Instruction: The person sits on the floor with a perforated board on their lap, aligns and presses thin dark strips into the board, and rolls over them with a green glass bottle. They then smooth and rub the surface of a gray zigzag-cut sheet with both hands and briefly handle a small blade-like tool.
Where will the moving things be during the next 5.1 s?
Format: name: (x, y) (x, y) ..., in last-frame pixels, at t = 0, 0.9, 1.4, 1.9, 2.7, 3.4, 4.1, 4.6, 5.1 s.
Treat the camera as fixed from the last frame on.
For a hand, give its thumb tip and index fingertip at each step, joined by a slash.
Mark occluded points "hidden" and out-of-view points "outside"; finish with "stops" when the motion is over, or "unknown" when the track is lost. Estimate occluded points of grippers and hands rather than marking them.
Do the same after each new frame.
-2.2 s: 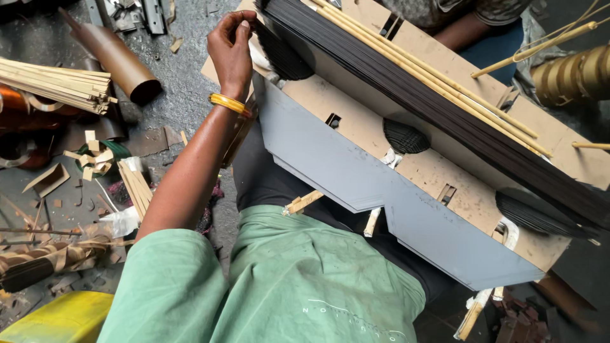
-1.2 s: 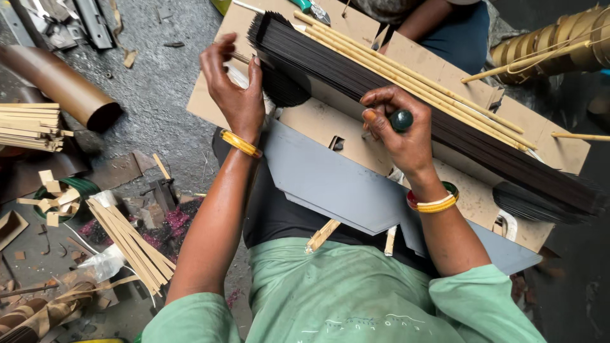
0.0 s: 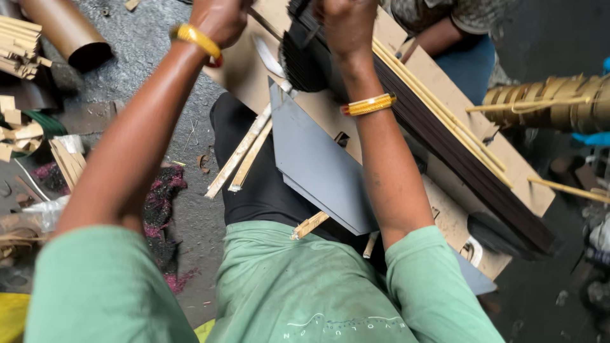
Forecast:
green-handled screwdriver: hidden outside (338, 49) (471, 226) (502, 235) (533, 218) (551, 273) (521, 263) (528, 269)
small thin blade-like strip: hidden hidden hidden hidden hidden (527, 274) (531, 280) (567, 312) (587, 320)

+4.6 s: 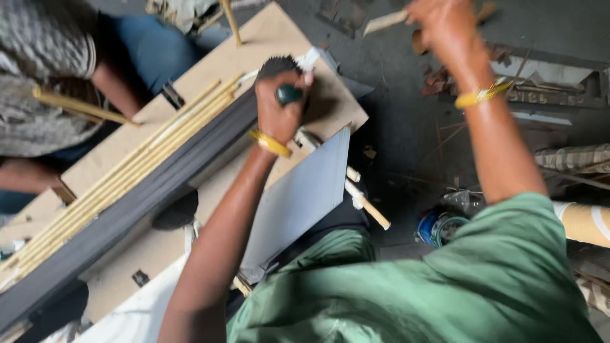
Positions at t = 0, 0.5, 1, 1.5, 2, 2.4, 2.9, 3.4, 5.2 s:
green-handled screwdriver: (288, 95) (288, 97) (335, 56) hidden hidden hidden hidden hidden hidden
gray notched metal sheet: (255, 229) (255, 229) (255, 229) (255, 229) (255, 229) (255, 229) (216, 257) (219, 256) (174, 282)
small thin blade-like strip: (387, 21) (350, 49) (283, 100) hidden hidden hidden hidden hidden hidden
left hand: (313, 78)/(295, 102) (307, 78)/(293, 104) (282, 149)/(245, 109) (143, 282)/(135, 274) (227, 277)/(182, 239) (258, 271)/(236, 232) (259, 270)/(239, 229) (258, 267)/(240, 228) (177, 280)/(160, 281)
right hand: (419, 25)/(402, 22) (332, 79)/(319, 75) (358, 93)/(347, 86) (340, 77)/(335, 67) (371, 54)/(367, 47) (388, 139)/(378, 111) (378, 129)/(372, 105) (384, 123)/(378, 97) (394, 127)/(392, 110)

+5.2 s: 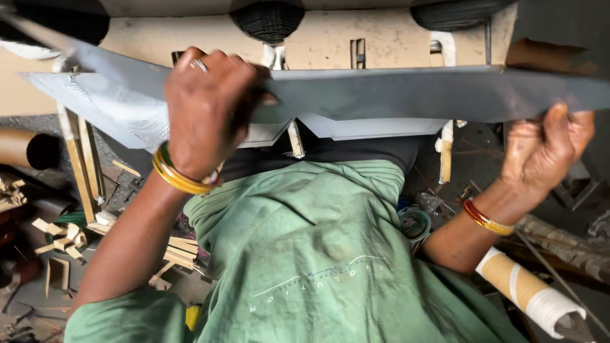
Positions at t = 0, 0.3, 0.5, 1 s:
gray notched metal sheet: (310, 93) (281, 112) (294, 119) (280, 100)
left hand: (266, 96)/(255, 83) (267, 114)/(278, 104) (274, 117)/(282, 108) (274, 92)/(275, 82)

